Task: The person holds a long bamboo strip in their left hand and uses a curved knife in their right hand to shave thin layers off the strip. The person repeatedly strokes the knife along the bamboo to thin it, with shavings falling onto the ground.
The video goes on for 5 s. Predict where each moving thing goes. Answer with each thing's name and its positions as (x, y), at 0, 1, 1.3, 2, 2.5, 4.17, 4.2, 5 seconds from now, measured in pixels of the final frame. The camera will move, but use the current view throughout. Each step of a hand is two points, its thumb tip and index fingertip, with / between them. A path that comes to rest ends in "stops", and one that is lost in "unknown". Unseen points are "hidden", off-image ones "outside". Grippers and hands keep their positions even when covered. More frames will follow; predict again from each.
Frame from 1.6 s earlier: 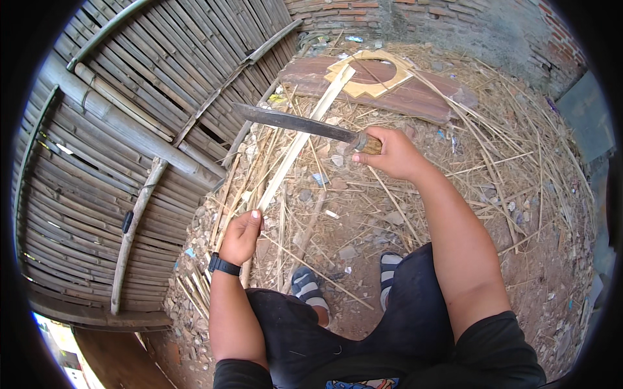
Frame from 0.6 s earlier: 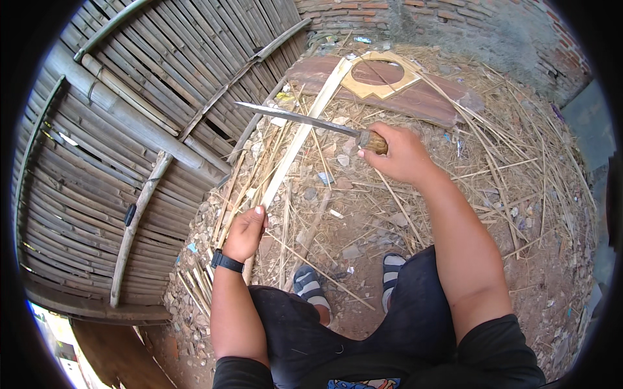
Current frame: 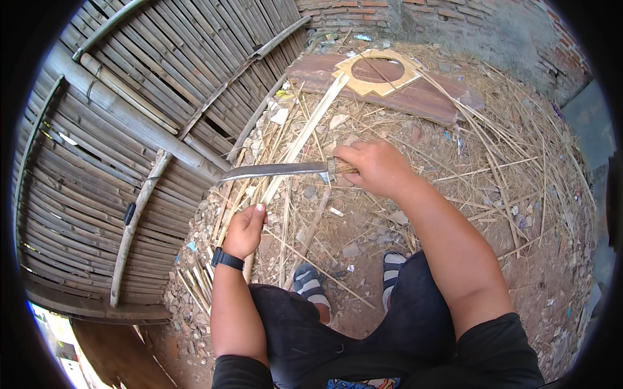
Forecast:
curved knife with wooden handle: (290, 168) (298, 158) (310, 142) (305, 150) (317, 131) (323, 125) (316, 134) (294, 184)
long pale bamboo strip: (286, 163) (296, 177) (287, 189) (285, 165) (285, 166) (288, 183) (288, 183) (298, 177)
left hand: (262, 206)/(265, 223) (272, 211)/(272, 228) (272, 209)/(270, 222) (266, 200)/(260, 215) (271, 202)/(262, 217) (283, 212)/(268, 216) stops
right hand: (347, 173)/(345, 154) (361, 169)/(360, 155) (364, 170)/(364, 157) (370, 161)/(367, 148) (374, 159)/(373, 149) (373, 162)/(375, 148) (370, 165)/(372, 151) (357, 183)/(356, 169)

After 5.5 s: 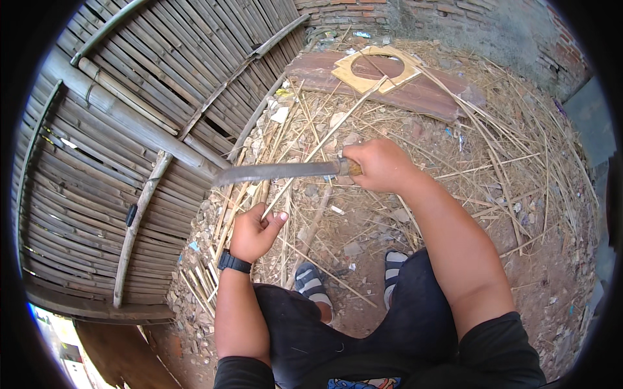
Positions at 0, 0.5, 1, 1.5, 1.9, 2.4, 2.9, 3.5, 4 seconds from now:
curved knife with wooden handle: (290, 170) (300, 146) (333, 104) (329, 109) (322, 113) (305, 134) (290, 161) (299, 143) (308, 115)
long pale bamboo strip: (291, 179) (283, 169) (288, 176) (286, 175) (284, 170) (293, 166) (299, 158) stops
left hand: (284, 216)/(267, 227) (279, 212)/(266, 221) (280, 211)/(270, 221) (280, 213)/(272, 217) (278, 214)/(267, 221) (281, 217)/(276, 220) (260, 202)/(274, 232) stops
right hand: (356, 173)/(356, 162) (358, 166)/(362, 149) (376, 150)/(377, 138) (370, 153)/(374, 141) (369, 154)/(370, 142) (366, 155)/(364, 145) (360, 164)/(356, 152) (364, 164)/(363, 153) (371, 152)/(371, 138)

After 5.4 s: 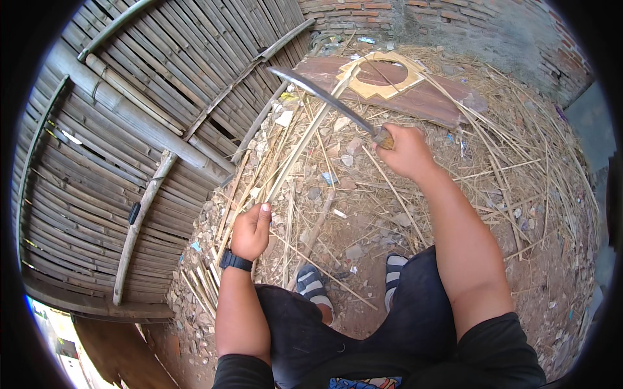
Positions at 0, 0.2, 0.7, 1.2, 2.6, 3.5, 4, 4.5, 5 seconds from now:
curved knife with wooden handle: (334, 102) (298, 164) (304, 154) (295, 176) (309, 131) (312, 146) (307, 164) (302, 174) (301, 166)
long pale bamboo strip: (289, 165) (292, 170) (294, 173) (290, 173) (275, 180) (284, 187) (281, 187) (282, 185) (280, 179)
left hand: (268, 204)/(267, 219) (272, 205)/(268, 221) (274, 205)/(271, 220) (273, 205)/(270, 218) (266, 205)/(258, 209) (276, 207)/(264, 215) stops
right hand: (378, 151)/(378, 139) (364, 167)/(363, 153) (368, 172)/(367, 158) (363, 179)/(359, 167) (355, 170)/(366, 157) (361, 169)/(365, 158) (364, 178)/(362, 163) (358, 182)/(363, 169) (358, 177)/(359, 165)

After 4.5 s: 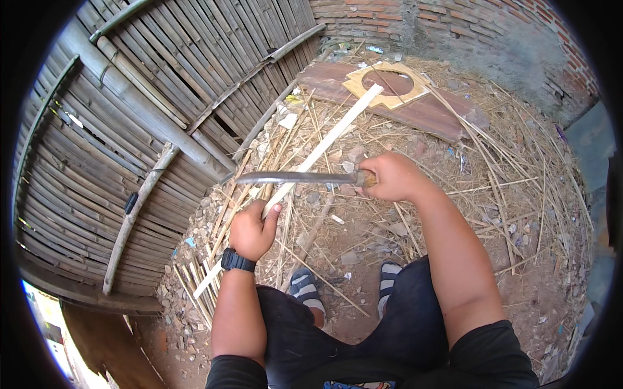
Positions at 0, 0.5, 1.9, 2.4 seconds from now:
curved knife with wooden handle: (308, 177) (307, 168) (415, 131) (397, 141)
long pale bamboo strip: (287, 186) (285, 180) (202, 236) (214, 328)
left hand: (278, 206)/(267, 213) (274, 204)/(264, 217) (203, 242)/(201, 255) (219, 335)/(204, 338)
right hand: (363, 189)/(368, 177) (362, 184)/(364, 173) (408, 160)/(416, 159) (395, 171)/(402, 162)

